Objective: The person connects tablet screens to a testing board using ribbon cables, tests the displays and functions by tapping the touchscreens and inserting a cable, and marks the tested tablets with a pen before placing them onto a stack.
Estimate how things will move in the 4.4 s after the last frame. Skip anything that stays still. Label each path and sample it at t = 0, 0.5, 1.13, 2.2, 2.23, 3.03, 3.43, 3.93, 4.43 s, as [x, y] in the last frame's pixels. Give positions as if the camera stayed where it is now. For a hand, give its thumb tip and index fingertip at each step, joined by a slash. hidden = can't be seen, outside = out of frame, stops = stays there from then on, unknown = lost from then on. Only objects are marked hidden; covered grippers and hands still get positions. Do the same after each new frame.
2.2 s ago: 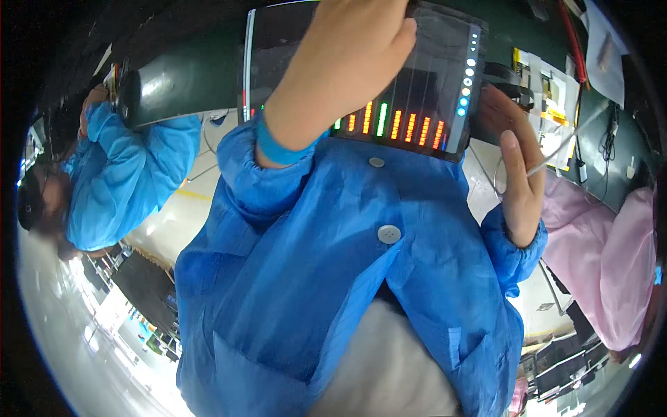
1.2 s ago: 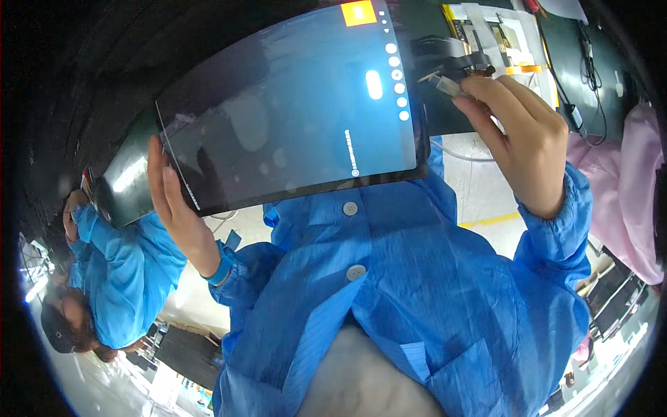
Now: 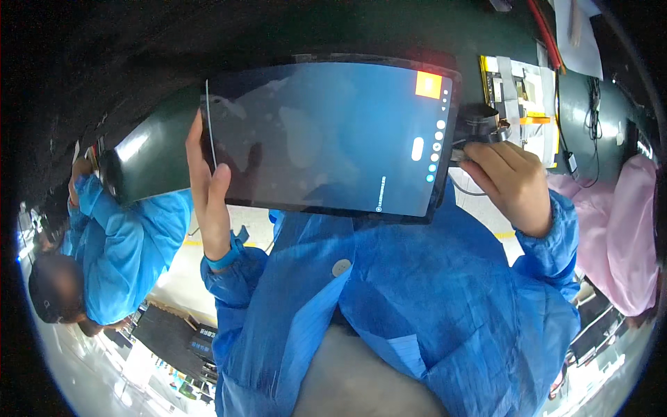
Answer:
tablet screen assembly: [328, 138] [344, 152] [354, 139] [378, 148] [378, 148] [335, 140] [337, 142] [337, 138] [326, 139]
white charging cable: [459, 156] [457, 151] [452, 163] [480, 201] [480, 200] [464, 156] [459, 162] [457, 158] [453, 161]
left hand: [228, 168]/[202, 114] [423, 164]/[408, 49] [438, 162]/[453, 66] [393, 179]/[358, 57] [393, 191]/[330, 55] [222, 138]/[198, 104] [227, 142]/[203, 103] [261, 139]/[204, 84] [433, 161]/[445, 67]
right hand: [467, 170]/[473, 157] [479, 167]/[475, 150] [474, 176]/[470, 160] [488, 198]/[481, 202] [491, 199]/[480, 210] [473, 170]/[480, 160] [470, 173]/[477, 162] [467, 169]/[471, 156] [472, 180]/[468, 164]

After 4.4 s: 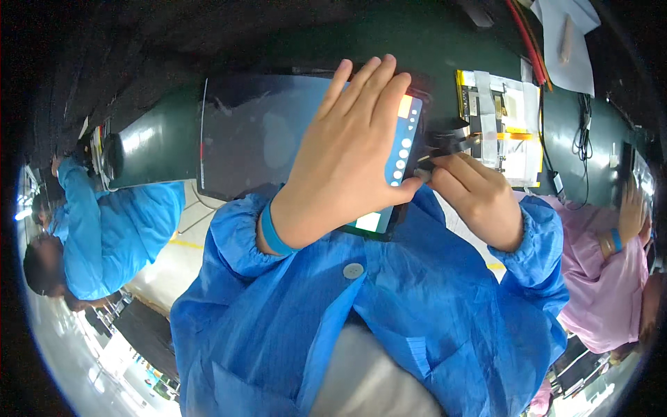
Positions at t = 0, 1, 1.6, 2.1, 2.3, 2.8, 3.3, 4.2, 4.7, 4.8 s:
tablet screen assembly: [302, 146] [310, 139] [308, 149] [298, 151] [298, 147] [299, 144] [299, 144] [320, 143] [302, 150] [304, 152]
white charging cable: [424, 175] [507, 214] [520, 211] [578, 167] [568, 181] hidden hidden hidden hidden hidden
black cable with USB adapter: [557, 182] [557, 182] hidden hidden hidden [565, 148] [567, 106] [431, 169] [430, 170] [415, 170]
left hand: [403, 174]/[413, 79] [388, 240]/[434, 203] [281, 241]/[283, 214] [258, 214]/[262, 206] [254, 207]/[257, 198] [223, 220]/[223, 196] [171, 159]/[168, 134] [213, 134]/[201, 87] [183, 141]/[199, 95] [176, 154]/[192, 102]
right hand: [444, 195]/[439, 179] [504, 222]/[500, 224] [517, 213]/[508, 213] [570, 171]/[579, 155] [568, 171]/[572, 159] [557, 132]/[563, 131] [559, 141]/[534, 106] [438, 189]/[446, 177] [443, 193]/[454, 182] [475, 173]/[467, 164]

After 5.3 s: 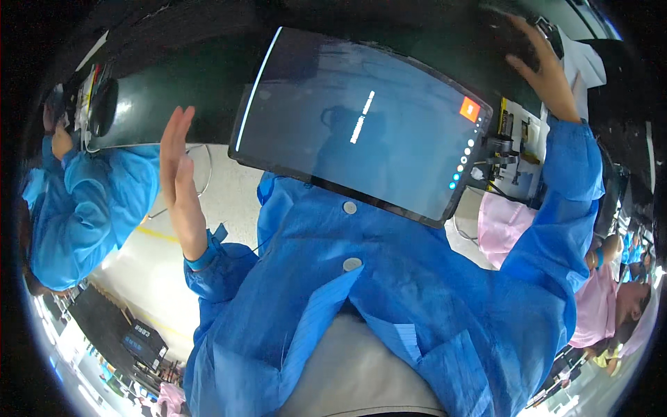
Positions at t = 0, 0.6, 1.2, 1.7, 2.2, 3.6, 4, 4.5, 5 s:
tablet screen assembly: [365, 120] [365, 120] [352, 125] [469, 152] [374, 138] hidden hidden hidden hidden
black cable with USB adapter: [482, 175] [482, 175] [491, 188] [537, 214] [524, 203] hidden [518, 282] [507, 203] [501, 183]
black computer mouse: [511, 42] [536, 67] hidden hidden hidden [525, 41] hidden hidden hidden
right hand: [516, 54]/[518, 18] [553, 172]/[555, 167] [479, 196]/[481, 186] [503, 234]/[499, 222] [483, 206]/[491, 198] [522, 55]/[523, 25] [527, 53]/[535, 24] [517, 61]/[524, 28] [489, 198]/[499, 182]

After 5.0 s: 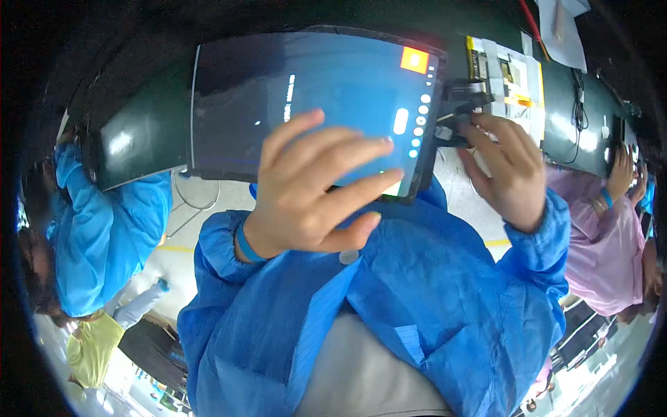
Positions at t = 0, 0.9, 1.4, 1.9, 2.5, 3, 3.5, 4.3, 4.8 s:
tablet screen assembly: [313, 104] [298, 115] [331, 143] [331, 143] [331, 143] [331, 143] [329, 142] [301, 106] [307, 101]
black cable with USB adapter: [448, 133] hidden hidden [565, 141] stops
left hand: [381, 212]/[391, 171] [411, 155]/[425, 45] [403, 206]/[439, 176] [417, 165]/[474, 74] [511, 103]/[500, 98] [504, 96]/[499, 91] [469, 81]/[490, 45] [263, 190]/[276, 169] [329, 59]/[358, 9]
right hand: [467, 155]/[473, 134] [527, 122]/[528, 107] [492, 79]/[481, 84] [484, 70]/[485, 78] [504, 129]/[499, 110] [499, 127]/[494, 111] [506, 128]/[497, 110] [484, 205]/[486, 163] [422, 159]/[414, 113]

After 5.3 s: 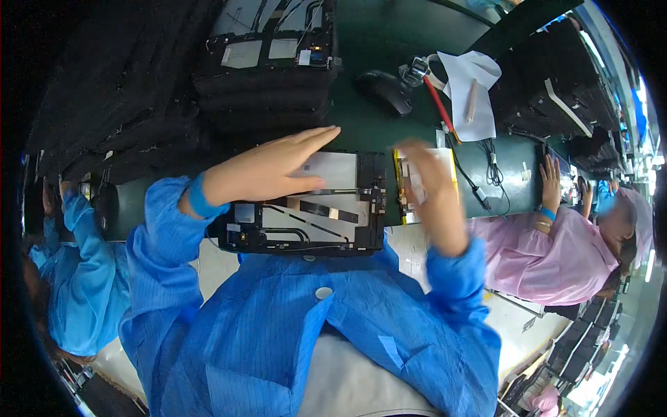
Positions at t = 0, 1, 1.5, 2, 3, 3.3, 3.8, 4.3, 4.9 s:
tablet screen assembly: [302, 203] [312, 214] [310, 217] [313, 205] [481, 156] [473, 22] [386, 6] [371, 1] [371, 1]
red pen: [439, 104] [410, 261] [407, 276] [438, 281] [554, 127] [572, 78] [458, 5] [439, 54] [359, 97]
left hand: [320, 184]/[339, 131] [220, 207]/[213, 169] [219, 207]/[211, 170] [220, 207]/[214, 165] [373, 127]/[382, 80] [391, 155]/[361, 64] [374, 187]/[396, 139] [367, 170]/[382, 125] [325, 205]/[331, 164]
right hand: [404, 184]/[403, 151] [409, 249]/[403, 237] [380, 236]/[388, 250] [437, 243]/[422, 229] [572, 226]/[573, 207] [537, 86]/[547, 50] [442, 7]/[443, 8] [422, 44]/[429, 31] [403, 49]/[401, 28]

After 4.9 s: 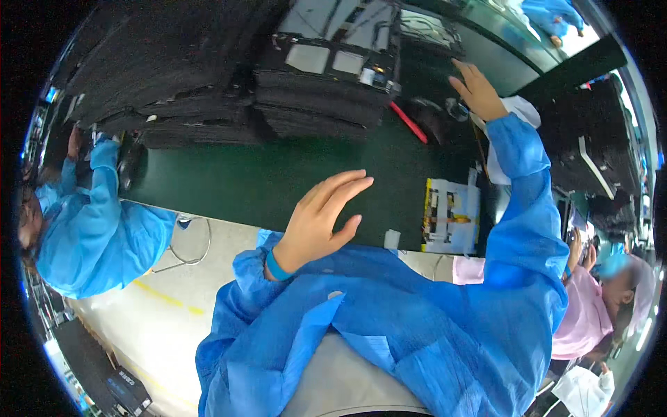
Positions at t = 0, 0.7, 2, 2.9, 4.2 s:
tablet screen assembly: [336, 36] [336, 36] [451, 143] hidden [322, 210]
left hand: [357, 217]/[371, 180] [295, 130]/[263, 70] [307, 152]/[288, 81] unknown
right hand: [453, 84]/[453, 63] [447, 32]/[431, 34] [513, 109]/[486, 94] outside [390, 249]/[401, 225]

